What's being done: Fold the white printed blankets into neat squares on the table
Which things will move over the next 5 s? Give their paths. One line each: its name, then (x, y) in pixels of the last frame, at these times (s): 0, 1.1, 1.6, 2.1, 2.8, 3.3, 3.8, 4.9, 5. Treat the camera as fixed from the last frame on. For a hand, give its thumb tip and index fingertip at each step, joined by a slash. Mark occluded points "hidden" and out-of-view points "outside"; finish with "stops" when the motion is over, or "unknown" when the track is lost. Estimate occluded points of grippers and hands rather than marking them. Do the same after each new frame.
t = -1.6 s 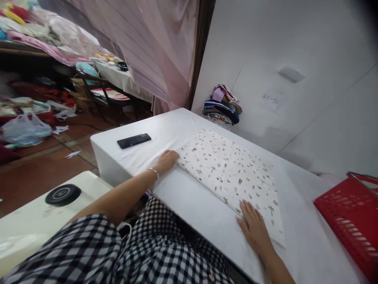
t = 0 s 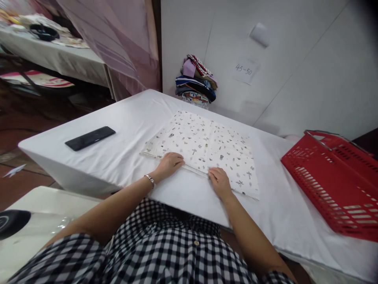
left hand: (183, 162)/(184, 164) (186, 166)/(187, 165) (187, 165)/(189, 165) (187, 164)/(186, 167) (200, 167)/(201, 168) stops
right hand: (210, 173)/(206, 173) (210, 175)/(207, 172) (211, 175)/(208, 173) (212, 174)/(208, 173) (220, 177)/(216, 172) (253, 192)/(247, 186) (258, 182)/(254, 180) (255, 195)/(250, 190) (256, 196)/(249, 191)

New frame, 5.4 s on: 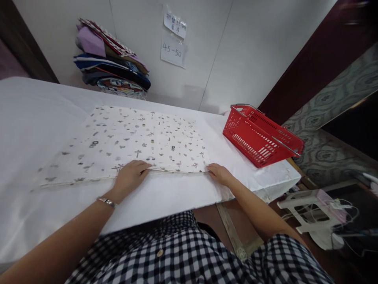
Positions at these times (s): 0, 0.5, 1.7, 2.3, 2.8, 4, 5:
left hand: (148, 169)/(152, 167) (148, 168)/(153, 167) (162, 166)/(165, 166) (170, 172)/(173, 172) (176, 170)/(175, 173) (173, 174)/(177, 175) (175, 174)/(177, 173)
right hand: (211, 173)/(207, 171) (212, 170)/(208, 169) (194, 173)/(192, 169) (193, 164)/(191, 166) (194, 164)/(191, 166) (185, 171)/(181, 167) (183, 173)/(178, 170)

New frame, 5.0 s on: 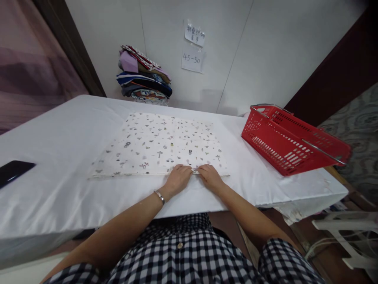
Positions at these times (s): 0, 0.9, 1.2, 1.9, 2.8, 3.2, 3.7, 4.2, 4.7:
white printed blanket: (164, 144) (162, 143) (162, 143) (161, 143) (162, 144) (166, 144) (170, 146) (175, 149) (179, 149)
left hand: (191, 174)/(193, 174) (193, 171)/(193, 171) (193, 172)/(193, 170) (192, 172)/(194, 170) (193, 173)/(195, 173) (194, 174)/(197, 174) (193, 176)/(197, 174) (192, 176)/(193, 174) (153, 171)/(156, 170)
right hand: (199, 174)/(194, 171) (236, 177)/(232, 174) (229, 171)/(230, 177) (225, 174)/(230, 176) (230, 169)/(234, 170) (235, 172)/(236, 171) (227, 174)/(226, 170) (196, 177)/(193, 174) (196, 179)/(194, 175)

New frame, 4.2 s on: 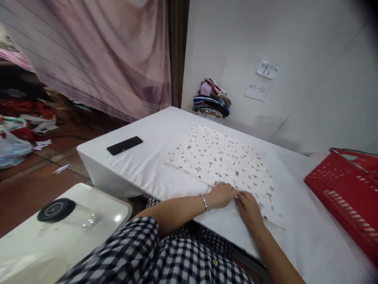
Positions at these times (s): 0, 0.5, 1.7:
left hand: (233, 195)/(234, 194) (201, 174)/(203, 174) (167, 162)/(172, 158)
right hand: (237, 198)/(234, 194) (236, 200)/(234, 195) (228, 195)/(223, 188)

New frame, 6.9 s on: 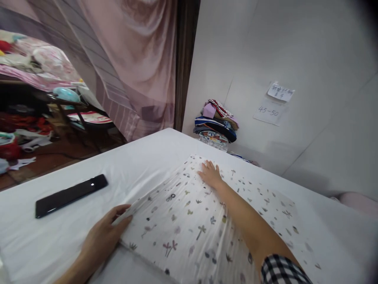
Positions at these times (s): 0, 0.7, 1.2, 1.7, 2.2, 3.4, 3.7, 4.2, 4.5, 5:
white printed blanket: (216, 213) (218, 216) (221, 222) (220, 230) (227, 244) (226, 245) (226, 247) (227, 249) (226, 245) (225, 246)
left hand: (129, 215)/(129, 208) (129, 212)/(130, 204) (131, 212)/(132, 200) (134, 213)/(136, 201) (154, 233)/(155, 222) outside outside outside outside outside
right hand: (198, 172)/(202, 164) (200, 197)/(203, 186) (251, 236)/(254, 222) outside outside outside outside outside outside outside

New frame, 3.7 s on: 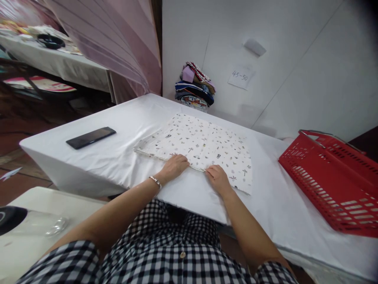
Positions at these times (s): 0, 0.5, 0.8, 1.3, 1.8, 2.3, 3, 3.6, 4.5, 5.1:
left hand: (188, 165)/(189, 167) (189, 166)/(188, 169) (191, 170)/(191, 172) (191, 172)/(194, 170) (190, 173)/(190, 174) (194, 174)/(195, 174) (189, 164)/(190, 159) (182, 167)/(183, 166) (182, 165)/(183, 166) (165, 157)/(164, 151)
right hand: (207, 172)/(204, 172) (203, 168)/(201, 168) (203, 169)/(201, 169) (203, 169)/(201, 168) (199, 175)/(198, 170) (201, 172)/(199, 169) (201, 172)/(199, 170) (184, 168)/(184, 167) (184, 168)/(182, 168) (183, 169)/(181, 169)

